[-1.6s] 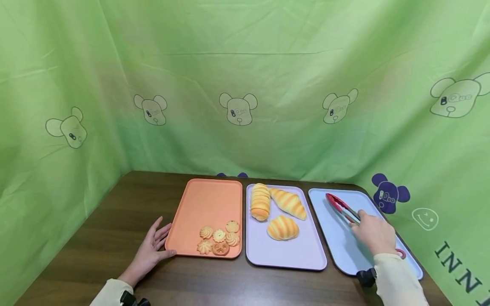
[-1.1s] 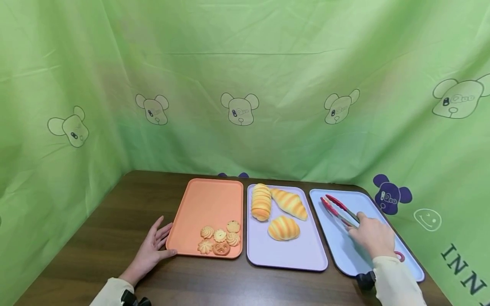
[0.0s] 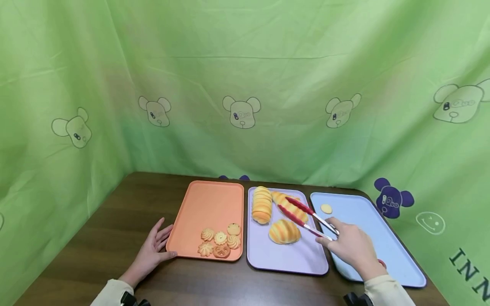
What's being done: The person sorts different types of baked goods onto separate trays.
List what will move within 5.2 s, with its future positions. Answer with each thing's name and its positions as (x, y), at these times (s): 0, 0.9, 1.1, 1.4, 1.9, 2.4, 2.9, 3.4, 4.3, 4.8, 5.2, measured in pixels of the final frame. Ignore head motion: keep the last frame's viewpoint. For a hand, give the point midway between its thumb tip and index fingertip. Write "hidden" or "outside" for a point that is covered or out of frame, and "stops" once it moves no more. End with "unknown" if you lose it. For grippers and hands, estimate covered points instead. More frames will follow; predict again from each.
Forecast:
red-tipped metal tongs: (315, 224) (268, 232) (266, 231) (264, 228) (262, 230) (262, 228) (261, 229) (262, 229) (267, 224) stops
golden speckled round cookie: (234, 229) (234, 229) (234, 227) (233, 223) (234, 225) (233, 225) (233, 226) (233, 225) (237, 216) stops
right hand: (333, 230) (285, 238) (282, 236) (278, 233) (278, 234) (277, 234) (276, 235) (275, 234) (282, 227) stops

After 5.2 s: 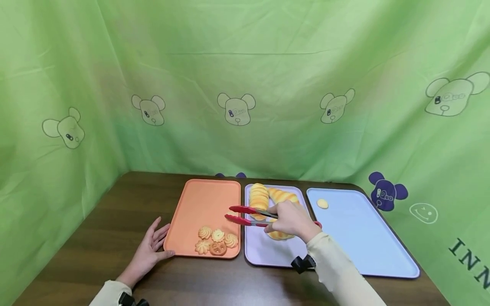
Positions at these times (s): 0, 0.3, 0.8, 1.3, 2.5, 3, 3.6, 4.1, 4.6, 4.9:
red-tipped metal tongs: (263, 218) (261, 222) (261, 220) (260, 220) (261, 213) (272, 213) (292, 208) (319, 210) (345, 221) (357, 230)
golden speckled round cookie: (231, 215) (232, 217) (233, 215) (232, 215) (236, 208) (242, 204) (260, 195) (286, 193) (313, 200) (324, 210)
right hand: (278, 224) (276, 227) (277, 228) (275, 228) (278, 221) (287, 218) (306, 213) (332, 214) (357, 223) (370, 232)

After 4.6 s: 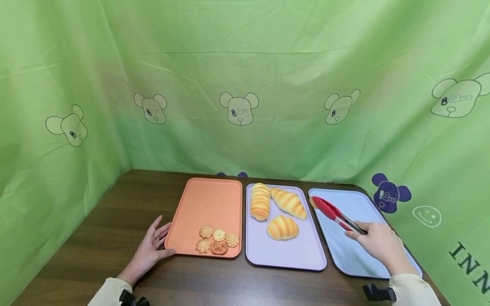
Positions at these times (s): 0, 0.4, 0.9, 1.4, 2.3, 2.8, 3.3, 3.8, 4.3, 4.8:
red-tipped metal tongs: (348, 224) (359, 233) (363, 234) (334, 236) (278, 240) (269, 239) stops
golden speckled round cookie: (315, 202) (326, 212) (329, 215) stops
right hand: (360, 226) (372, 234) (377, 237) unknown

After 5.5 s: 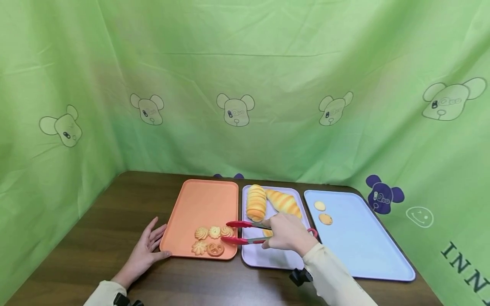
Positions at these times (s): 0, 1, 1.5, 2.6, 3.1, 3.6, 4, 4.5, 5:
red-tipped metal tongs: (261, 233) (261, 234) (258, 230) (265, 227) (292, 221) (306, 217) (325, 216) (347, 216) (357, 220)
golden swirl cookie: (227, 232) (228, 234) (227, 233) (232, 222) (257, 210) (272, 202) (293, 200) (318, 199) (334, 204)
right hand: (275, 239) (275, 238) (275, 236) (281, 228) (305, 223) (321, 220) (340, 218) (364, 219) (374, 222)

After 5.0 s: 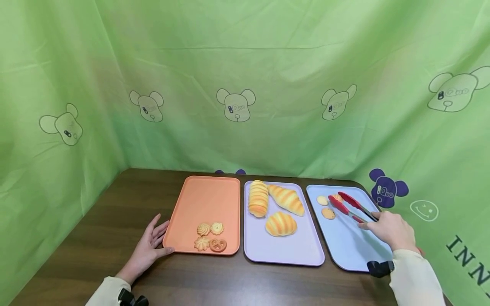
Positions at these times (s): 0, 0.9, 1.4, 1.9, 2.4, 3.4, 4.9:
red-tipped metal tongs: (360, 214) (361, 216) (347, 210) (299, 219) (259, 235) (250, 234) (288, 222)
pale yellow rosette cookie: (217, 228) (217, 228) (217, 228) (217, 228) (217, 228) (218, 227) (250, 206)
right hand: (378, 216) (378, 219) (362, 213) (314, 220) (275, 238) (268, 243) (301, 225)

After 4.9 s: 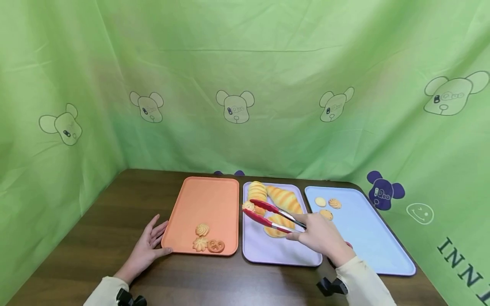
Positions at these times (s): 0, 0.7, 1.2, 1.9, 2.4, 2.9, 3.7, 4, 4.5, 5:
red-tipped metal tongs: (286, 223) (317, 221) (342, 227) (365, 231) (370, 239) (369, 239) (300, 229) (259, 235) (235, 236) (232, 232)
pale yellow rosette cookie: (249, 207) (281, 199) (305, 201) (333, 206) (342, 216) stops
right hand: (300, 225) (332, 224) (356, 227) (381, 234) (389, 243) (389, 242) (316, 233) (276, 239) (251, 241) (250, 241)

